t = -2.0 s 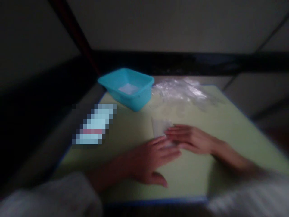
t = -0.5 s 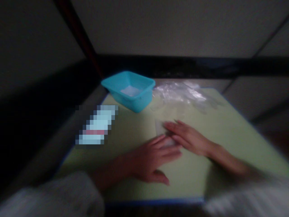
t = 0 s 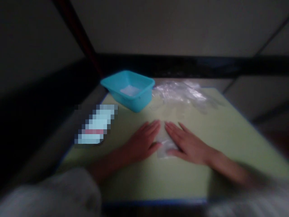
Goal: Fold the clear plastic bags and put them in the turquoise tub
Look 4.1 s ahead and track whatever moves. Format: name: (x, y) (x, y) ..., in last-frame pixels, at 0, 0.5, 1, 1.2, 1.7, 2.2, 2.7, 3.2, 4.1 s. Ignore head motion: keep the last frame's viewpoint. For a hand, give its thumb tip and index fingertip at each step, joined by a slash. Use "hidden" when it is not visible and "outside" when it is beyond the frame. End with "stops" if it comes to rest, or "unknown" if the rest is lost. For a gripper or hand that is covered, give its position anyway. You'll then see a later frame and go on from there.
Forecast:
folded clear plastic bag: (166, 141) (166, 140) (166, 140) (166, 140) (167, 136) (167, 136) (169, 132) (167, 129) (164, 129)
left hand: (160, 144)/(162, 127) (158, 143)/(164, 142) (161, 150)/(163, 149) (161, 151)/(163, 150) (165, 160)/(166, 147) (163, 150)/(166, 150) (158, 137)/(156, 143) (158, 134)/(154, 119) (158, 136)/(159, 122)
right hand: (167, 155)/(165, 128) (178, 159)/(181, 158) (180, 156)/(184, 161) (179, 157)/(184, 163) (181, 149)/(179, 152) (178, 147)/(176, 148) (177, 134)/(183, 140) (179, 125)/(178, 121) (161, 151)/(163, 125)

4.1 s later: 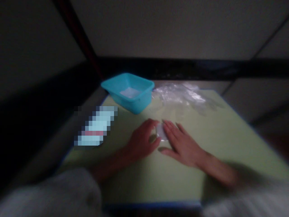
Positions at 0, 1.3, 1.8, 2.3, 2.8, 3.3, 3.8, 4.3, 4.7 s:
folded clear plastic bag: (164, 131) (167, 132) (170, 133) (170, 133) (172, 132) (170, 136) (174, 134) (198, 110) (174, 118)
turquoise plastic tub: (129, 93) (129, 93) (129, 93) (129, 93) (129, 93) (129, 92) (132, 95) (164, 110) (175, 126)
left hand: (158, 137)/(159, 124) (163, 148)/(165, 127) (163, 137)/(162, 141) (163, 137)/(164, 138) (141, 114)/(140, 117) (126, 99)/(124, 102) (121, 101)/(119, 102) (139, 121)/(140, 119) (150, 136)/(148, 138)
right hand: (161, 153)/(163, 127) (175, 141)/(172, 141) (179, 127)/(179, 121) (173, 134)/(169, 128) (174, 132)/(171, 125) (172, 134)/(168, 129) (175, 132)/(172, 126) (200, 109)/(198, 100) (187, 108)/(178, 103)

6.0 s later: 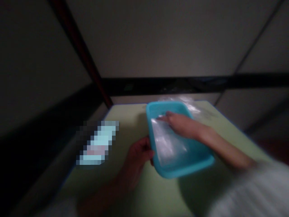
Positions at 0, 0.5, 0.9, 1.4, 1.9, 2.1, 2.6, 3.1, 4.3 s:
folded clear plastic bag: (168, 131) (166, 134) (145, 112) (132, 109) (130, 107) stops
turquoise plastic tub: (177, 139) (175, 137) (147, 112) (132, 109) (130, 109) stops
clear plastic bag: hidden hidden hidden (175, 112) (168, 120) (165, 128) (181, 149) (171, 141) (173, 159)
left hand: (156, 152)/(153, 153) (155, 148)/(153, 149) (131, 122)/(129, 123) (123, 117)/(121, 117) (124, 117)/(123, 121) (138, 125)/(136, 123) (160, 154)/(161, 149) (154, 137)/(152, 141) (173, 186)/(180, 168)
right hand: (169, 122)/(158, 121) (175, 117)/(165, 116) (192, 115)/(186, 113) (177, 134)/(174, 126) (174, 140)/(171, 139) (178, 135)/(176, 134) (186, 140)/(187, 136) (190, 119)/(172, 125) (182, 149)/(175, 144)

